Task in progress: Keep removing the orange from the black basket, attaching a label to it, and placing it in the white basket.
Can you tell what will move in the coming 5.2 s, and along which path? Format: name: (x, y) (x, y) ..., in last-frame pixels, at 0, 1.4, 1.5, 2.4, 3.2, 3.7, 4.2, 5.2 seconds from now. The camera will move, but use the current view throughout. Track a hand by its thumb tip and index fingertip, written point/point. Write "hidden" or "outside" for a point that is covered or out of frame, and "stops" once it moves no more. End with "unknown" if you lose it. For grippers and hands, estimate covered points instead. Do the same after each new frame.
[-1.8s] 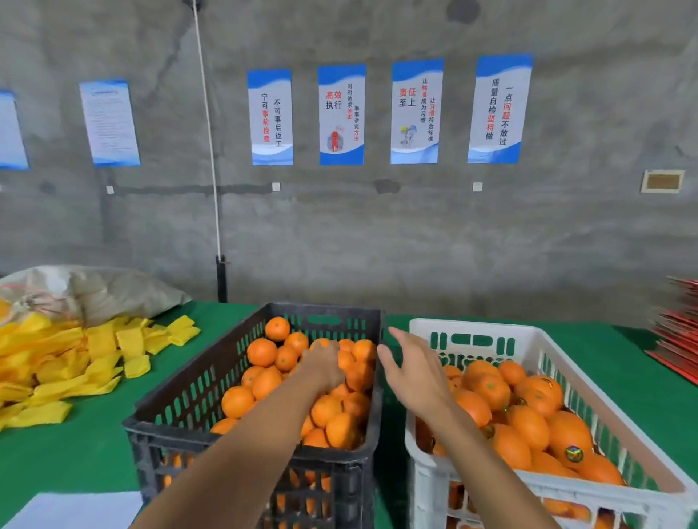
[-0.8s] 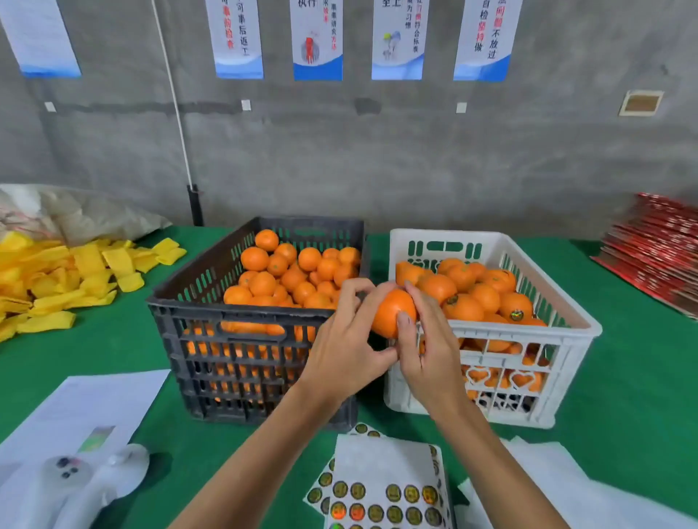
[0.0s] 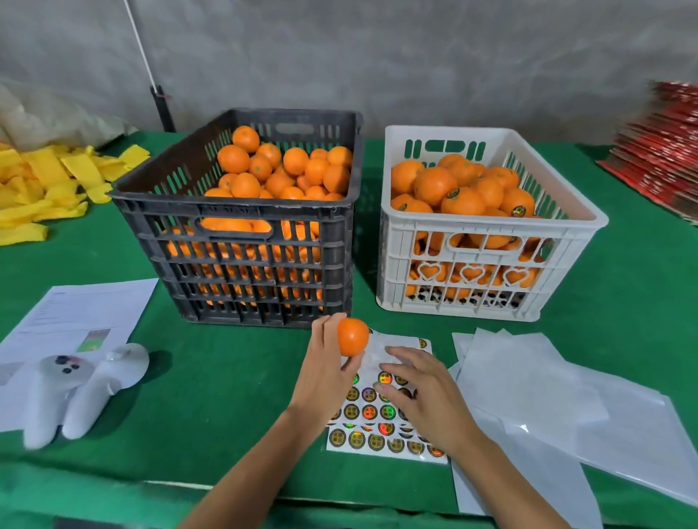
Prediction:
orange: (351, 336) (356, 338) (357, 338) (441, 180) hidden hidden hidden hidden
orange: hidden hidden hidden hidden hidden hidden (356, 134) (362, 328)
left hand: (360, 355)/(343, 316) (370, 356)/(352, 315) (369, 358)/(353, 316) (441, 207)/(441, 148) (320, 147)/(315, 127) (221, 208)/(219, 196) (371, 156)/(364, 102) (384, 339)/(361, 309)
right hand: (378, 384)/(379, 365) (377, 383)/(375, 374) (386, 361)/(376, 365) (465, 167)/(487, 142) (431, 118)/(447, 91) (328, 140)/(339, 104) (352, 114)/(358, 99) (392, 380)/(396, 347)

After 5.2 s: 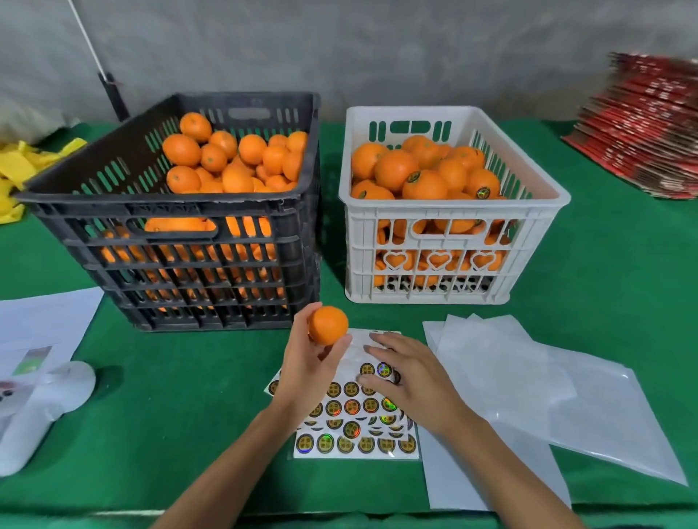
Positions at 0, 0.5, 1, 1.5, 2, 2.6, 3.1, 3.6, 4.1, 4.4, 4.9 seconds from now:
orange: (327, 325) (328, 325) (327, 325) (326, 325) (341, 290) (415, 98) hidden hidden hidden hidden hidden
orange: hidden hidden hidden hidden hidden hidden hidden (210, 147) (316, 210) (322, 323) (296, 327)
left hand: (350, 335)/(325, 305) (349, 333)/(323, 303) (348, 332)/(322, 302) (347, 332)/(321, 303) (362, 309)/(340, 267) (404, 131)/(402, 68) (204, 199)/(180, 188) (213, 157)/(208, 129) (337, 229)/(303, 157) (334, 342)/(320, 303) (310, 330)/(289, 314)
right hand: (361, 377)/(366, 341) (362, 375)/(361, 364) (360, 371)/(360, 351) (357, 376)/(360, 373) (359, 282)/(363, 261) (408, 92)/(436, 72) (257, 101)/(267, 65) (238, 100)/(249, 70) (286, 213)/(315, 156) (321, 346)/(330, 303) (305, 383)/(313, 337)

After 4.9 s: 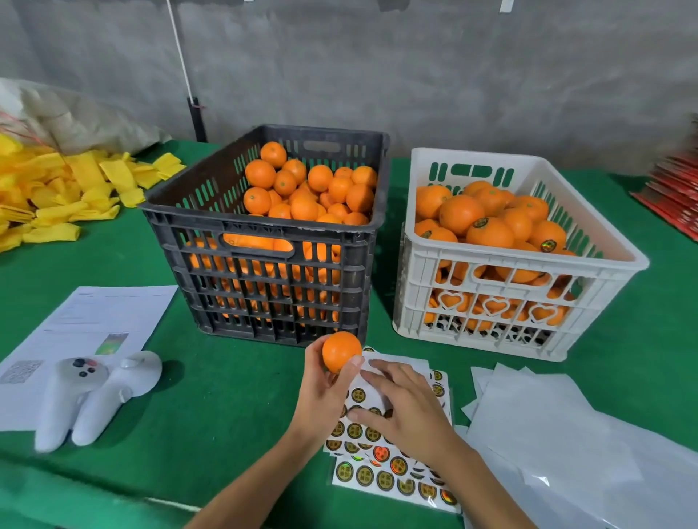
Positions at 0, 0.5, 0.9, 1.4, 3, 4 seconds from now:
orange: (341, 351) (347, 354) (349, 359) (366, 329) (492, 195) (492, 195)
orange: hidden hidden hidden hidden (310, 202) (367, 353)
left hand: (362, 358)/(341, 339) (364, 359)/(345, 340) (366, 365)/(349, 341) (389, 340)/(375, 313) (318, 211)/(323, 194) (386, 367)/(365, 327)
right hand: (350, 410)/(359, 365) (366, 395)/(367, 370) (371, 387)/(366, 372) (396, 325)/(392, 322) (342, 161)/(347, 147) (388, 383)/(388, 356)

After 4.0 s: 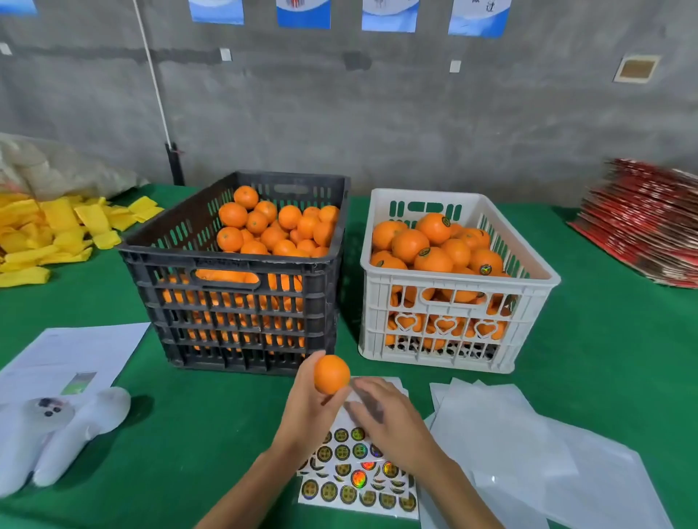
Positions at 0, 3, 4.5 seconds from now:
left hand: (349, 387)/(329, 351) (245, 264)/(242, 235) (385, 387)/(361, 348)
right hand: (350, 401)/(351, 377) (348, 207)/(350, 191) (398, 419)/(404, 418)

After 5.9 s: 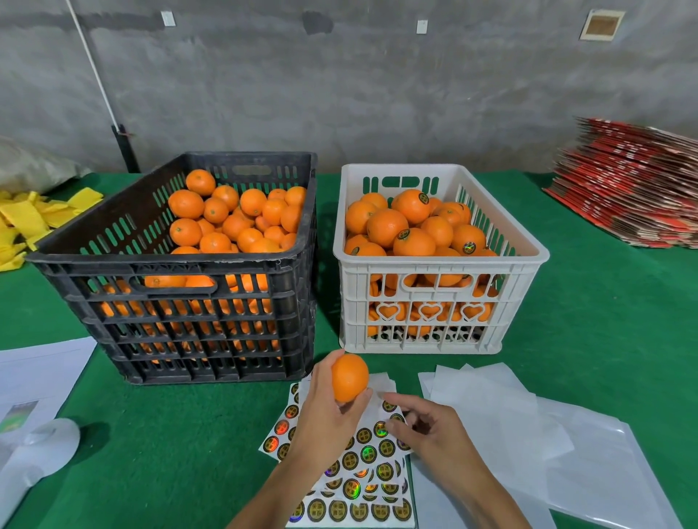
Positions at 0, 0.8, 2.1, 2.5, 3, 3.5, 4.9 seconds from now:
orange: (349, 377) (350, 377) (359, 330) (399, 189) stops
left hand: (371, 390)/(345, 349) (371, 391)/(345, 350) (375, 346)/(361, 300) (394, 199)/(396, 134) unknown
right hand: (385, 424)/(382, 396) (392, 421)/(380, 398) (378, 334)/(374, 313) (389, 186)/(419, 155) (296, 180)/(295, 172) (269, 190)/(262, 191) (336, 461)/(334, 422)

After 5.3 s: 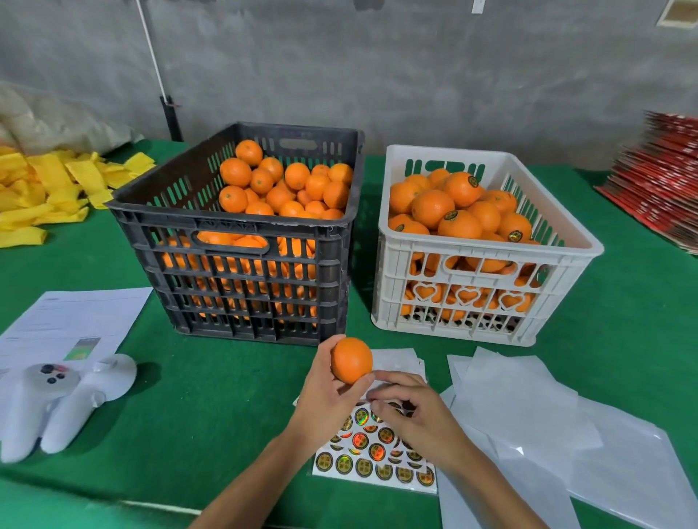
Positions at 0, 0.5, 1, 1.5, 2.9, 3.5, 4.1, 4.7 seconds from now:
sheet of round stickers: (376, 397) (376, 397) (376, 397) (374, 392) (372, 383) stops
right hand: (373, 403)/(366, 399) (372, 407)/(367, 404) (367, 419)/(366, 401) (352, 414)/(358, 376) (374, 388)/(379, 363) (374, 387)/(384, 367) (362, 395)/(375, 366) (377, 384)/(377, 378)

